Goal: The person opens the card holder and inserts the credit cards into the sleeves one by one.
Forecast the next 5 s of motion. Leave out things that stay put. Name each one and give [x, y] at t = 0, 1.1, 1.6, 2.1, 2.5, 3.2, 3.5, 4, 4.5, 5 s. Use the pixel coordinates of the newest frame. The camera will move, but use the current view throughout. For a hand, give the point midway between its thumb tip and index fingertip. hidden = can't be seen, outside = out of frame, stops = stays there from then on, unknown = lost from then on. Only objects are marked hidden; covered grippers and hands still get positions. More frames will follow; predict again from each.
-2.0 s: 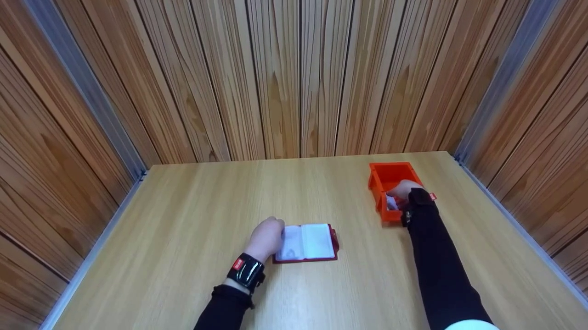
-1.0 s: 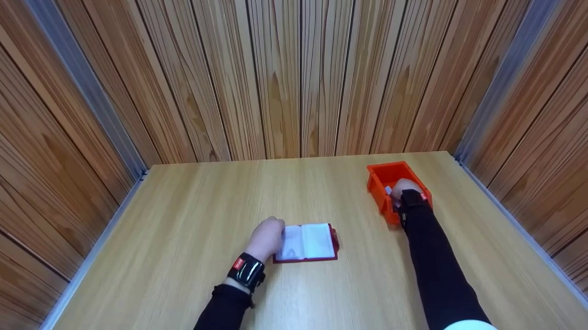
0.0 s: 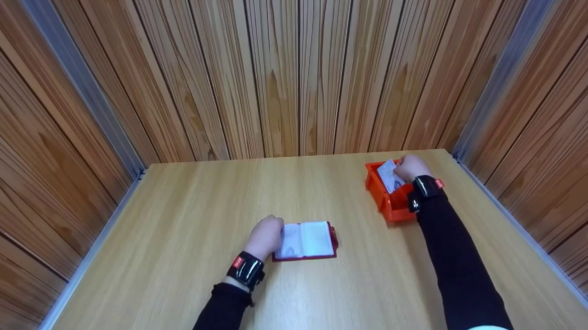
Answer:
white credit card: [390, 176] [340, 191] [320, 217] [310, 233] [308, 235] [307, 237] [301, 239] [294, 239] stops
right hand: [403, 172] [349, 186] [327, 206] [315, 223] [313, 225] [312, 227] [308, 230] [303, 232] stops

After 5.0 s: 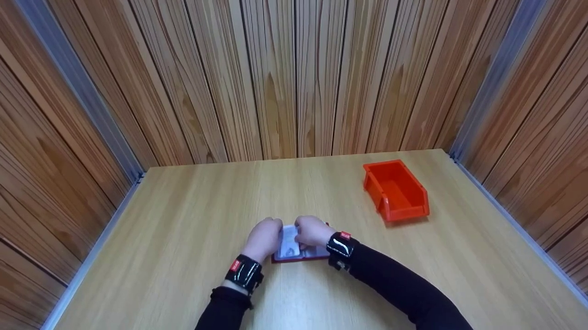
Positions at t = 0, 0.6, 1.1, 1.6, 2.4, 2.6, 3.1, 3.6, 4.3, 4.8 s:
right hand: [301, 234] [310, 225] [323, 223] [335, 227] [348, 234] stops

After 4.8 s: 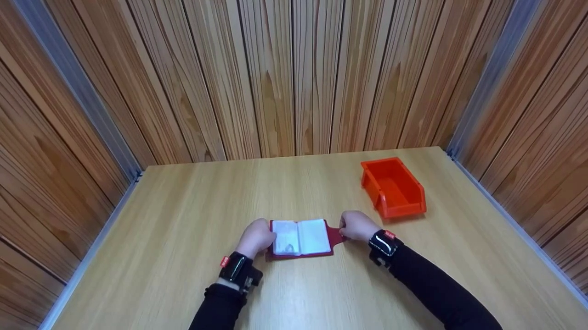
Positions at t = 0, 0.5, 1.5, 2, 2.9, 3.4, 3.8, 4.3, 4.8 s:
red card holder with clear sleeves: [300, 238] [305, 238] [315, 236] stops
left hand: [276, 237] [283, 228] [313, 228] [315, 234] stops
right hand: [346, 232] [346, 231] [347, 231] [347, 231] [345, 230] [337, 227] [332, 227] [327, 230] [326, 230]

